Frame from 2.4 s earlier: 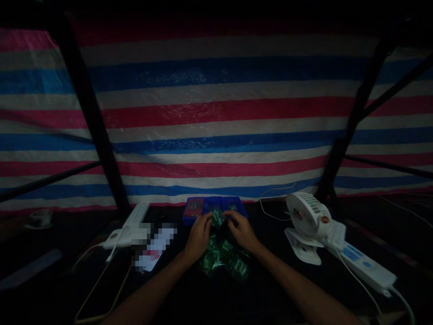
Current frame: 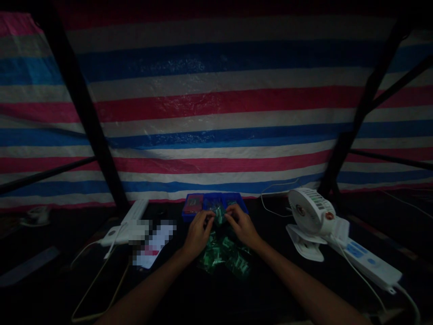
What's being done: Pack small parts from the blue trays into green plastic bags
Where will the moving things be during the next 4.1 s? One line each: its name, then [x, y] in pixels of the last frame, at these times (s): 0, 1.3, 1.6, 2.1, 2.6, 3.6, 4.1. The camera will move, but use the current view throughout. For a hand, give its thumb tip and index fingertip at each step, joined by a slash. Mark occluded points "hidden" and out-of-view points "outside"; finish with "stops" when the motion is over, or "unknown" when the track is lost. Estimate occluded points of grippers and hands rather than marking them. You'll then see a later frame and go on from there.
small green plastic bag: [219, 215] [229, 208] [232, 206] stops
small green plastic bag: hidden hidden [215, 237] [214, 238] [212, 231] [217, 214] [217, 215]
left hand: [212, 219]/[215, 216] [216, 224]/[216, 225] [220, 231]/[218, 229] [219, 230]/[216, 234] [210, 215]/[211, 217] [211, 218]/[212, 211] [210, 217]/[211, 211]
right hand: [227, 215]/[226, 212] [236, 207]/[232, 206] [239, 206]/[236, 199] [234, 208]/[231, 205] [220, 224]/[219, 223] [225, 216]/[224, 218] [223, 220]/[225, 222]

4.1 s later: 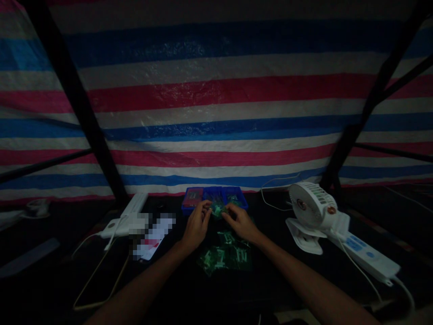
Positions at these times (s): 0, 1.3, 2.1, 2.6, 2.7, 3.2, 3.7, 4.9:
left hand: [210, 211]/[211, 205] [214, 215]/[215, 212] [215, 215]/[215, 217] [214, 215]/[215, 216] [214, 215]/[214, 216] [214, 214]/[215, 216] [215, 215]/[216, 218] [209, 211]/[214, 206]

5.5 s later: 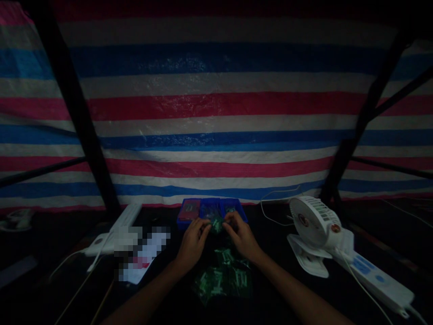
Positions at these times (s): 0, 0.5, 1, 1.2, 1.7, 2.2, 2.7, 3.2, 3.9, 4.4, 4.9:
small green plastic bag: [216, 223] [215, 224] [216, 226] [216, 226] [216, 227] [216, 228] [216, 229] [216, 226] [217, 226] [217, 224] [226, 216]
right hand: [225, 225]/[225, 221] [226, 228]/[221, 224] [223, 226]/[222, 228] [223, 226]/[222, 225] [223, 227]/[221, 228] [223, 227]/[220, 228] [222, 227]/[220, 228] [225, 225]/[224, 222] [224, 226]/[224, 228] [227, 225]/[226, 223] [235, 218]/[231, 217]

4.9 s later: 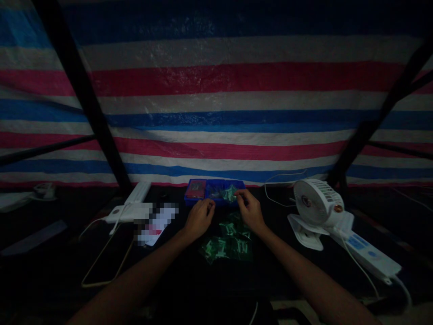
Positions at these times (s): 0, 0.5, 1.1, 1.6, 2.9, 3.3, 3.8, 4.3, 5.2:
small green plastic bag: hidden hidden hidden [219, 226] [215, 208] [220, 202] stops
left hand: [213, 206]/[216, 207] [216, 210]/[212, 214] [215, 213]/[212, 213] [222, 217]/[216, 222] [222, 212]/[217, 196] [218, 206]/[221, 196] [215, 203]/[218, 196] [217, 206]/[216, 203] [220, 208]/[219, 210]
right hand: [239, 197]/[235, 196] [241, 194]/[240, 187] [238, 195]/[236, 191] [235, 197]/[231, 196] [224, 209]/[224, 206] [227, 206]/[226, 202] [227, 206]/[228, 204] [226, 208]/[226, 206] [226, 206]/[227, 208]

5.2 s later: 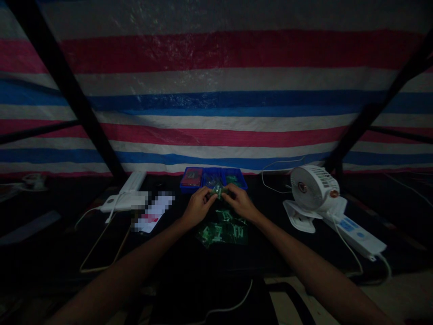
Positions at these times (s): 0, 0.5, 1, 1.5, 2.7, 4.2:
left hand: [216, 196]/[215, 198] [212, 192]/[214, 188] [212, 192]/[214, 187] [212, 192]/[213, 190] [212, 191]/[213, 197] [212, 193]/[214, 187]
right hand: [222, 194]/[223, 196] [225, 191]/[224, 186] [226, 193]/[221, 189] [222, 193]/[225, 192] stops

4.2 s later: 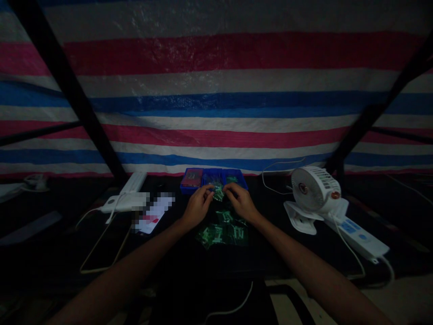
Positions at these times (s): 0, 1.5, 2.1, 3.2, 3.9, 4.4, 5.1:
small green plastic bag: [218, 192] [233, 183] [231, 179] stops
small green plastic bag: [225, 217] [225, 211] [214, 195] [217, 188] stops
left hand: [213, 194]/[214, 188] [224, 215]/[225, 204] [218, 198]/[215, 191] [212, 193]/[214, 191] [213, 194]/[214, 194] [213, 193]/[214, 191] [214, 194]/[214, 195]
right hand: [228, 191]/[224, 192] [241, 181]/[239, 176] [222, 196]/[220, 193] stops

